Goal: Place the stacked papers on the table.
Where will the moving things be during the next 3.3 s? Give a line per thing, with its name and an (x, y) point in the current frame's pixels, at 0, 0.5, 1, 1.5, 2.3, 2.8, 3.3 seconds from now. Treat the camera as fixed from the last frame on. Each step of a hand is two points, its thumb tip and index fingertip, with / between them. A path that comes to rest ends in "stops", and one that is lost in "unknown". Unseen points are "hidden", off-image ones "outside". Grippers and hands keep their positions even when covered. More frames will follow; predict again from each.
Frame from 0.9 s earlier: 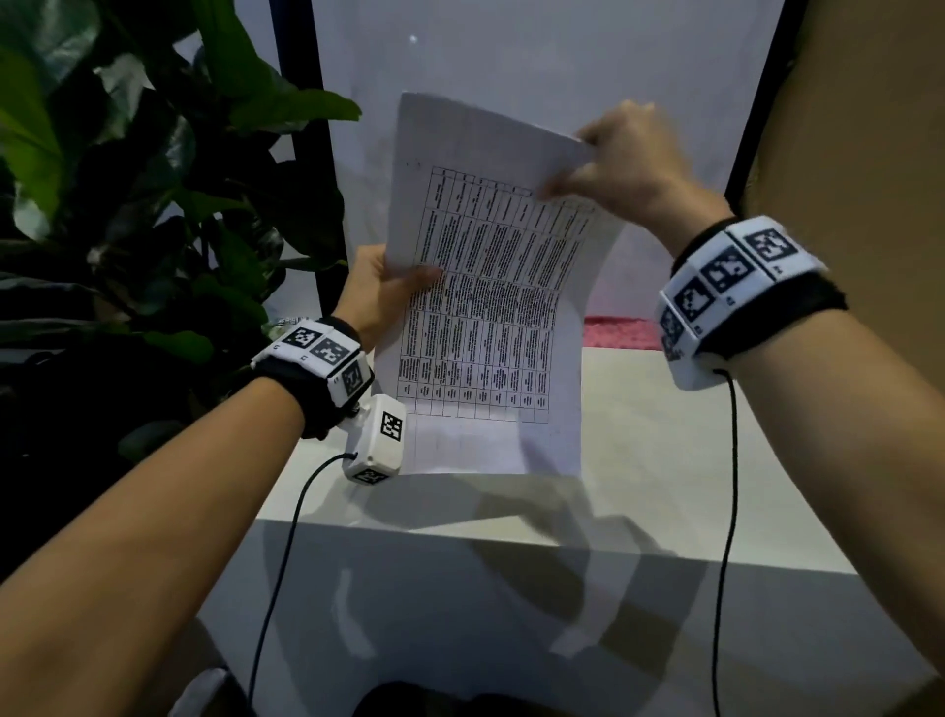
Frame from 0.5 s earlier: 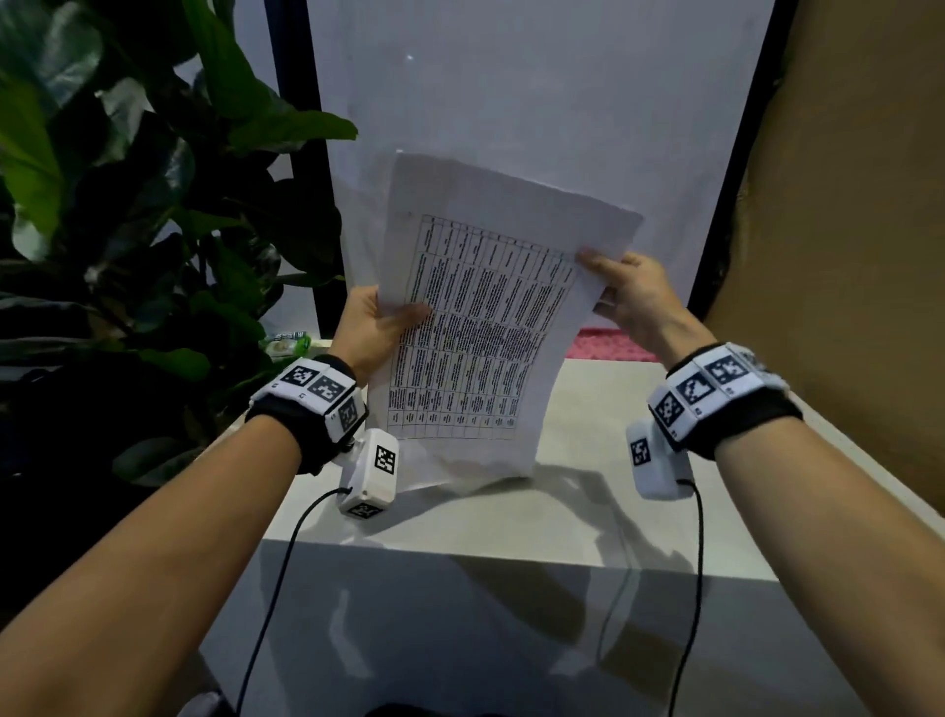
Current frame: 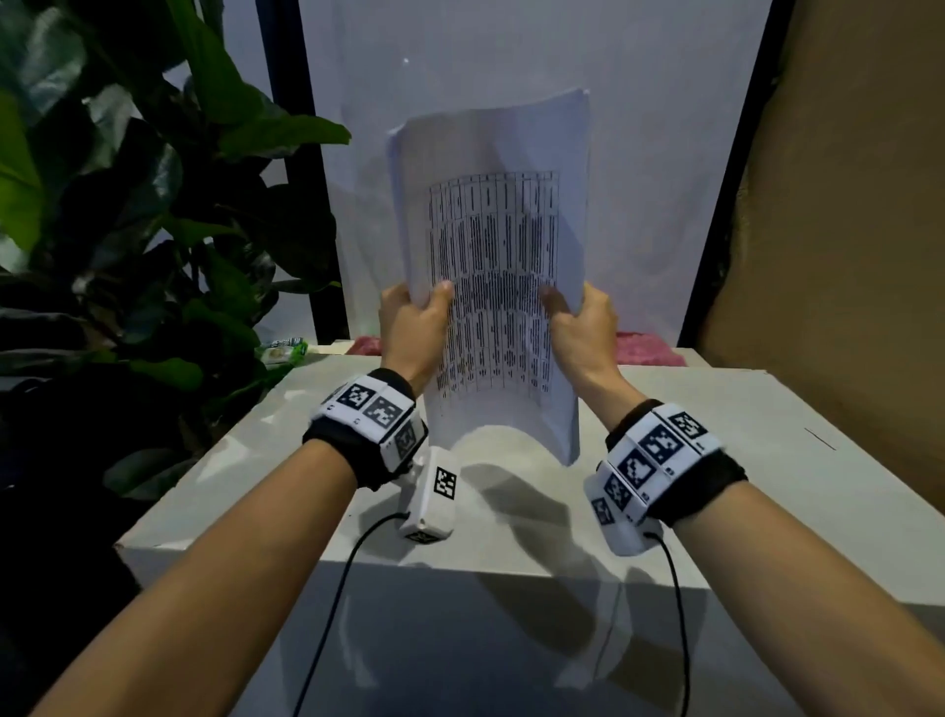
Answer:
stack of printed white papers: (495, 285) (512, 326) (502, 356) (534, 356) (741, 442) (716, 436) (715, 429)
left hand: (447, 281)/(454, 295) (468, 317)/(411, 318) (473, 408)/(432, 407) (488, 393)/(486, 386) (680, 484)/(680, 487) (664, 476)/(669, 481) (657, 465)/(662, 459)
right hand: (530, 280)/(533, 300) (544, 331)/(555, 346) (535, 417)/(549, 420) (599, 430)/(591, 414) (831, 504)/(826, 496) (820, 493)/(828, 496) (805, 493)/(822, 492)

